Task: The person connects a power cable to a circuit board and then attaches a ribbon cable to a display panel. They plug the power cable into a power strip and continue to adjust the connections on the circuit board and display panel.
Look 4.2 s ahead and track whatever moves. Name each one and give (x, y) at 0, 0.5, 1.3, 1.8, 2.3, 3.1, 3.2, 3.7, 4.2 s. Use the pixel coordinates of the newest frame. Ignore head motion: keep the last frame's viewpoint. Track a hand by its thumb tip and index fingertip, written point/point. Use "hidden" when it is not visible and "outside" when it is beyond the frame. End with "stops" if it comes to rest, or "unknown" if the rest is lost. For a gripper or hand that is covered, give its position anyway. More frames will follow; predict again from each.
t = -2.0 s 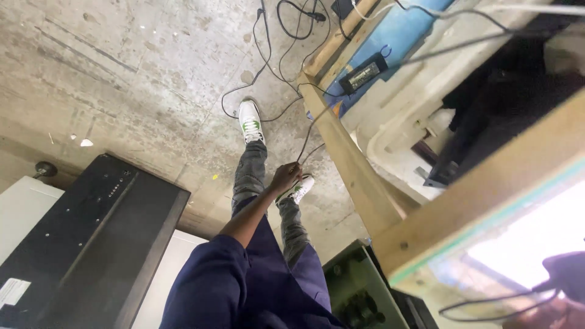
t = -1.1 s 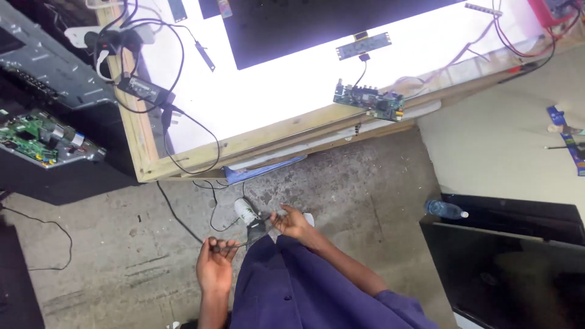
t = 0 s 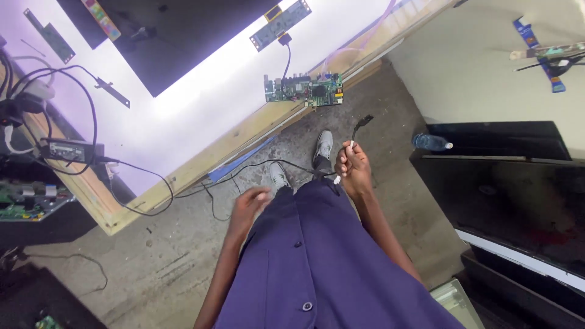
black power cable with white connector: (297, 166) (348, 140) (338, 139) (336, 132) (336, 131) (337, 126) stops
left hand: (265, 196)/(268, 189) (349, 138)/(351, 148) (323, 97)/(322, 89) (323, 99)/(319, 93) (322, 100)/(317, 95) (313, 96)/(319, 92) (313, 97)/(319, 92) (322, 98)/(321, 87) (318, 95)/(314, 85)
right hand: (347, 146)/(344, 144) (358, 130)/(366, 121) (340, 117)/(335, 127) (337, 109)/(331, 118) (338, 108)/(331, 115) (341, 113)/(331, 114) (341, 113)/(332, 114) (339, 114)/(331, 114) (350, 118)/(342, 115)

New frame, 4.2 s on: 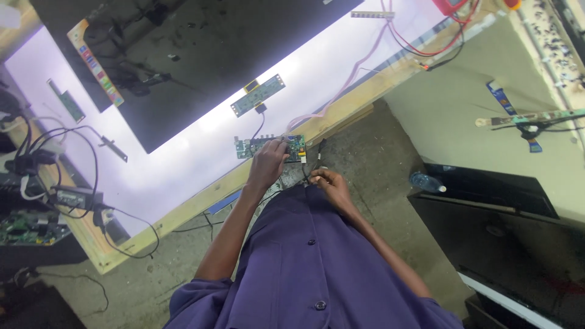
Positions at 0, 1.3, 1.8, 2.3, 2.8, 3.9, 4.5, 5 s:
black power cable with white connector: (308, 178) (307, 153) stops
narrow button board with pink ribbon cable: (372, 15) (372, 15) (367, 38) (367, 49) (372, 44) (366, 41) (363, 41) (362, 45)
right hand: (317, 178)/(312, 173) (404, 29)/(400, 23) (370, 35)/(364, 30) (370, 52)/(365, 45) (361, 39)/(361, 48) (364, 39)/(365, 48) (363, 41)/(367, 48) (362, 43)/(356, 52)

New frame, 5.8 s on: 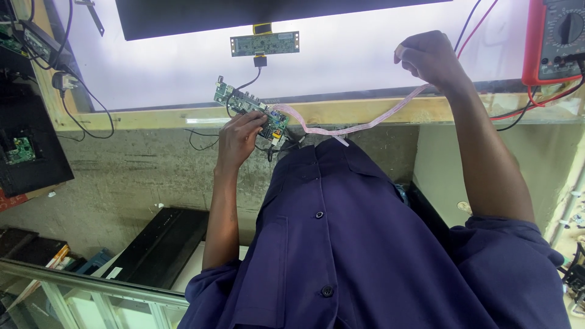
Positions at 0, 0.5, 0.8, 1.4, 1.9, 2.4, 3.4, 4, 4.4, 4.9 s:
narrow button board with pink ribbon cable: (405, 56) (406, 60) (404, 63) (403, 69) stops
right hand: (405, 60)/(400, 68) (402, 52)/(396, 45) (394, 63)/(396, 40) (294, 81)/(293, 78) (266, 60)/(260, 59) (262, 57)/(255, 58) (270, 53)/(264, 54) stops

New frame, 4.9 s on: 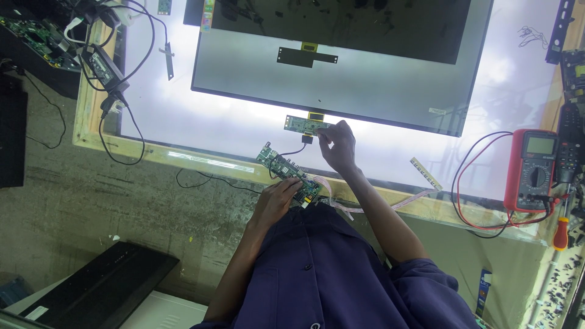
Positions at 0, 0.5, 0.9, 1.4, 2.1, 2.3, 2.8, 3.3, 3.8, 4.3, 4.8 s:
left hand: (294, 191)/(301, 185) (295, 192)/(301, 185) (294, 192)/(302, 186) (291, 193)/(301, 186) (292, 192)/(302, 186) (292, 192)/(301, 186) (292, 191)/(301, 186) (288, 192)/(299, 185) (292, 190)/(302, 183) (295, 191)/(300, 186) (295, 133)/(301, 123)

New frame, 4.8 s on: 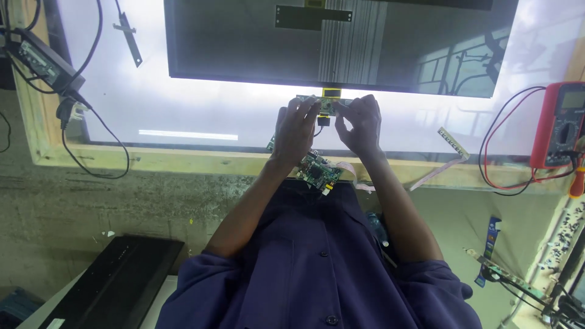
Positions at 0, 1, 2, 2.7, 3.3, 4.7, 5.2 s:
left hand: (311, 117)/(318, 105) (310, 115)/(314, 98) (317, 118)/(331, 94) (318, 118)/(332, 94) (318, 118)/(332, 94) (313, 119)/(327, 99) (311, 118)/(324, 100)
right hand: (342, 114)/(334, 107) (341, 113)/(347, 98) (341, 115)/(344, 100) (342, 113)/(345, 100) (342, 114)/(344, 99) (342, 116)/(340, 108) (347, 114)/(342, 106)

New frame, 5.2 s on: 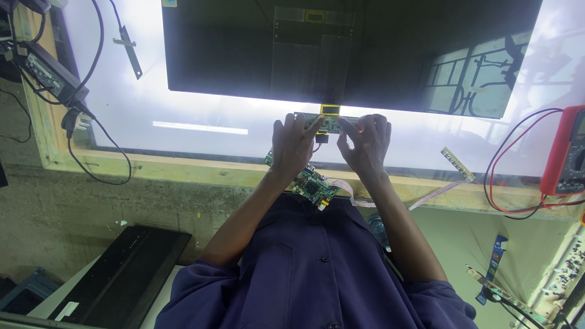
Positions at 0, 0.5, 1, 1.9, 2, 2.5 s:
left hand: (308, 134)/(321, 117) (308, 134)/(320, 118) (308, 134)/(321, 119) (315, 131)/(326, 105) stops
right hand: (345, 132)/(340, 123) (345, 132)/(338, 123) (337, 134)/(335, 126) (338, 132)/(335, 125) (338, 132)/(335, 125) (347, 121)/(338, 111)

